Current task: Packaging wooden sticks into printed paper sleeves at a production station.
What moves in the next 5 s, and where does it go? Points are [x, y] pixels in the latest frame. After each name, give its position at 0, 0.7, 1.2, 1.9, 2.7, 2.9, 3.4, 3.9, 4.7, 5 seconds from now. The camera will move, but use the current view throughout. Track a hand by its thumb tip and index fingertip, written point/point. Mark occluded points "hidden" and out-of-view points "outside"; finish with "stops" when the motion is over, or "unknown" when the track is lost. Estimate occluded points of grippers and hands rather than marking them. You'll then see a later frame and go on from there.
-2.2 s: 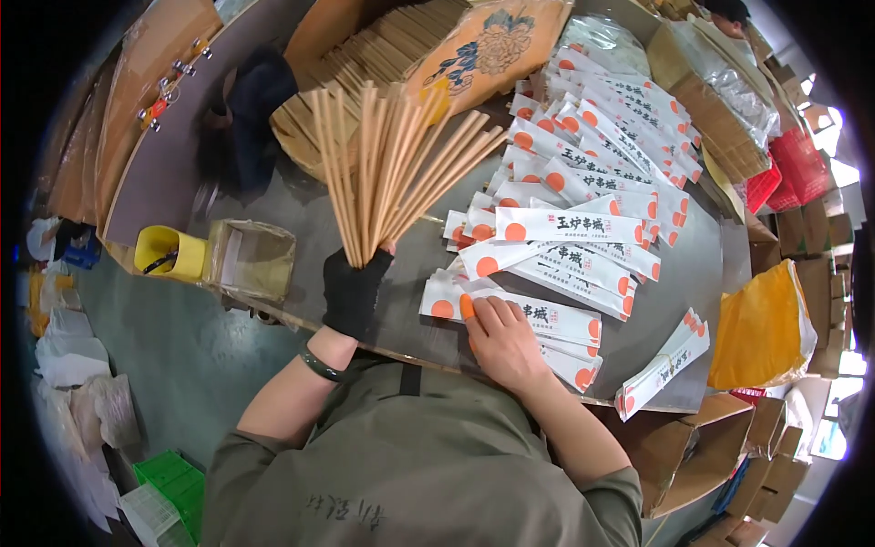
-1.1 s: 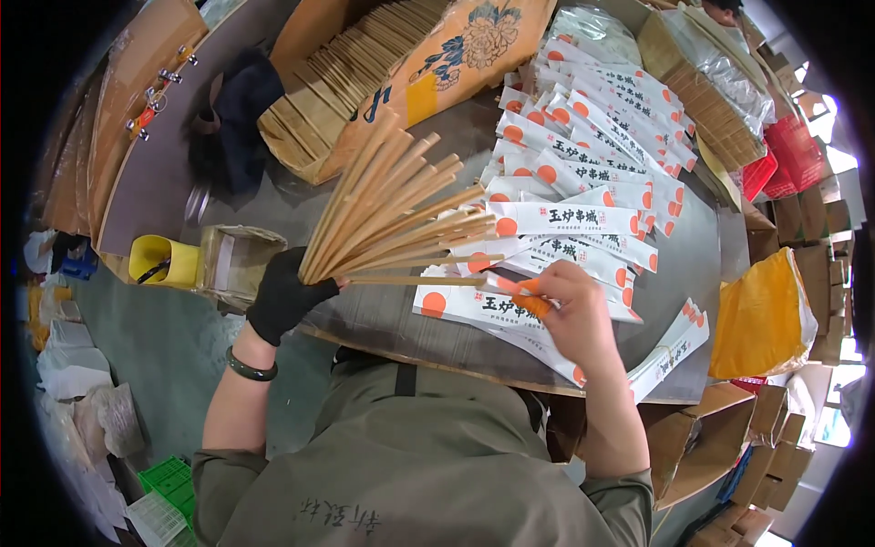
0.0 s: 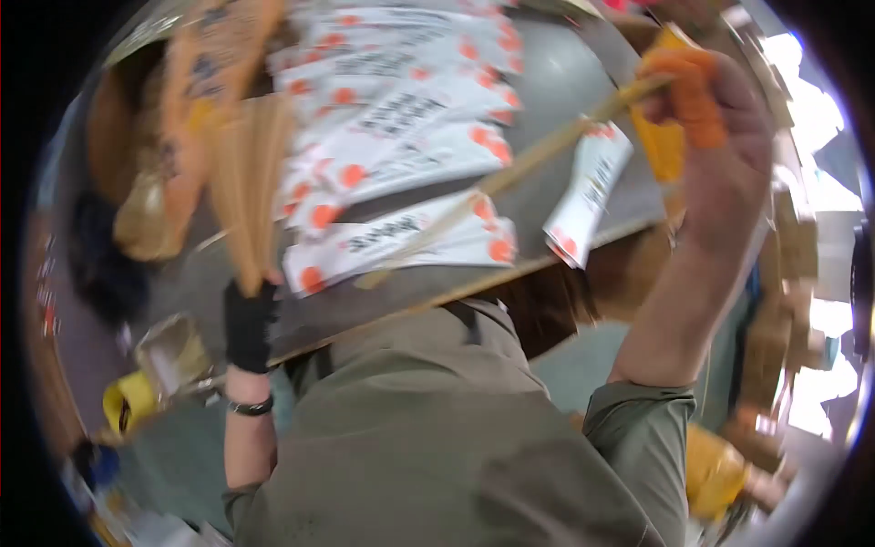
bundle of wooden chopsticks: [252, 185] [344, 87] [227, 239] [241, 243] [229, 224] [214, 237] [185, 196] [241, 196] [256, 227] [235, 238]
white printed paper sleeve: [394, 235] [404, 245] [410, 253] [419, 230] [386, 188] stops
white printed paper sleeve: hidden hidden hidden hidden [437, 234] [426, 203] [400, 233] [400, 235] [438, 243] [430, 244]
single pair of wooden chopsticks: hidden hidden hidden hidden [307, 217] [296, 236] [378, 19] hidden hidden hidden
left hand: [279, 270]/[280, 273] [328, 177]/[325, 174] [252, 300]/[255, 298] [246, 319]/[237, 313] [261, 288]/[261, 286] [252, 304]/[251, 303] [258, 254]/[269, 238] [280, 254]/[284, 252] [283, 291]/[289, 289] [264, 298]/[269, 292]
right hand: [674, 106]/[665, 77] [402, 279]/[389, 247] [385, 280]/[376, 269] [393, 248]/[395, 232] [376, 274]/[365, 261] [382, 228]/[392, 222] [337, 257]/[332, 248] unknown

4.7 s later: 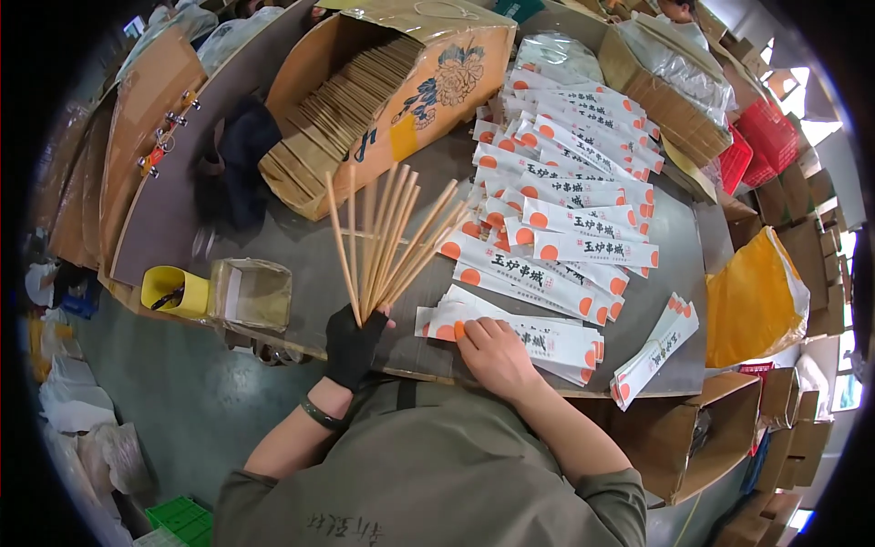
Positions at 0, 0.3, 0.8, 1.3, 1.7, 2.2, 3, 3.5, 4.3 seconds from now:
bundle of wooden chopsticks: [386, 243] [362, 240] [360, 248] [365, 257] [405, 175] [373, 224] [380, 263] [432, 181] [385, 253]
white printed paper sleeve: [517, 335] [513, 333] [522, 299] [523, 309] [494, 282] [527, 265] [527, 265] [527, 265] hidden
white printed paper sleeve: hidden hidden [514, 328] [514, 328] [514, 328] [522, 334] [509, 307] [482, 263] [530, 259]
white printed paper sleeve: hidden hidden hidden hidden hidden hidden [508, 334] [508, 334] [508, 309]
left hand: [381, 308]/[383, 309] [363, 304]/[365, 302] [358, 313]/[353, 312] [348, 322]/[337, 312] [418, 265]/[426, 254] [369, 291]/[371, 291] [348, 329]/[348, 329] [414, 277]/[417, 264] [363, 316]/[358, 315]
right hand: [471, 351]/[461, 334] [471, 340]/[475, 333] [500, 306]/[515, 312] [503, 314]/[511, 312] [465, 292]/[463, 271] [479, 351]/[473, 329] [496, 318]/[503, 315] [472, 295]/[474, 273] [493, 315]/[501, 315]

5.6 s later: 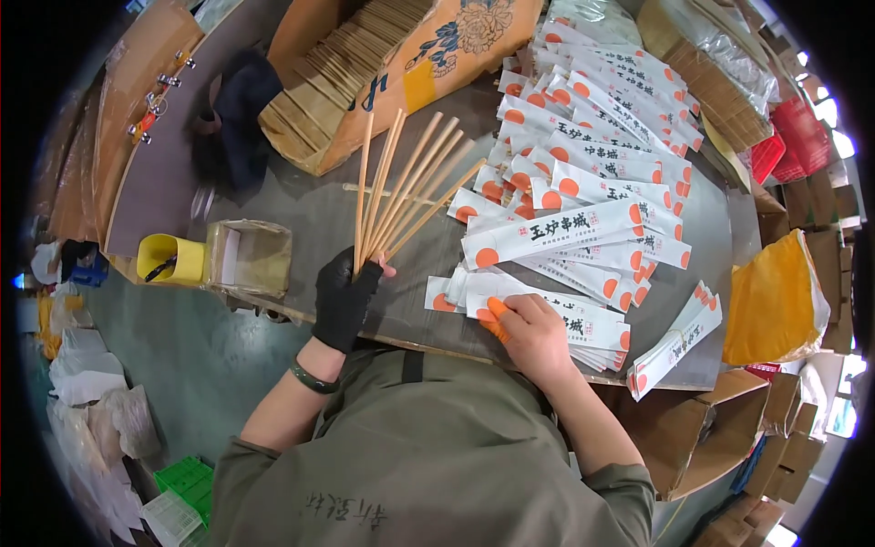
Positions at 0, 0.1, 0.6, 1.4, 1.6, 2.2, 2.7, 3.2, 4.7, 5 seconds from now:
bundle of wooden chopsticks: [399, 191] [404, 202] [410, 243] [410, 248] [409, 250] [412, 167] [399, 202] [398, 246] [413, 255] [386, 133]
white printed paper sleeve: [550, 313] [534, 308] [558, 287] [555, 295] [554, 300] [568, 200] stops
white printed paper sleeve: hidden hidden hidden hidden hidden [545, 305] [529, 304] [545, 289] [584, 237] [584, 237]
white printed paper sleeve: hidden hidden hidden hidden hidden hidden hidden hidden [548, 290] [490, 244]
left hand: [381, 257]/[385, 260] [374, 271]/[377, 270] [360, 291]/[354, 290] [350, 298]/[351, 288] [353, 295]/[352, 286] [402, 241]/[408, 240] [383, 273]/[383, 266] [362, 291]/[360, 286] [361, 293]/[357, 282] [404, 209]/[427, 212]
right hand: [497, 320]/[497, 307] [503, 307]/[511, 299] [529, 289]/[533, 278] [523, 300]/[536, 290] [519, 301]/[530, 292] [506, 319]/[495, 288] [512, 304]/[518, 294] [523, 294]/[533, 286] [529, 296]/[535, 283] [483, 269]/[487, 244]

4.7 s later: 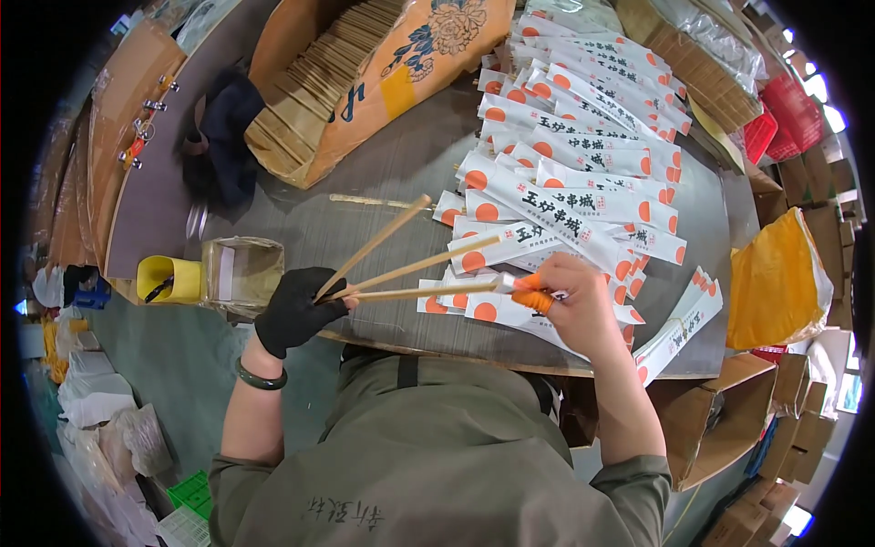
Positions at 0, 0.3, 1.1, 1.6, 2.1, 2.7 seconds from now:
bundle of wooden chopsticks: [403, 263] [368, 144] [442, 254] [432, 286] [414, 284] hidden
white printed paper sleeve: [540, 290] [478, 247] [544, 201] [544, 201] [544, 201] [548, 156]
white printed paper sleeve: hidden hidden [525, 292] [548, 285] [544, 283] [546, 308]
left hand: [354, 303]/[351, 292] [390, 218]/[414, 219] [372, 297]/[375, 300] [352, 307]/[347, 307] [374, 285]/[374, 262] [503, 340]/[491, 307]
right hand: [521, 296]/[525, 283] [472, 273]/[473, 248] [514, 299]/[524, 297] [526, 293]/[535, 291] [472, 297]/[475, 283] [545, 199]/[552, 144]

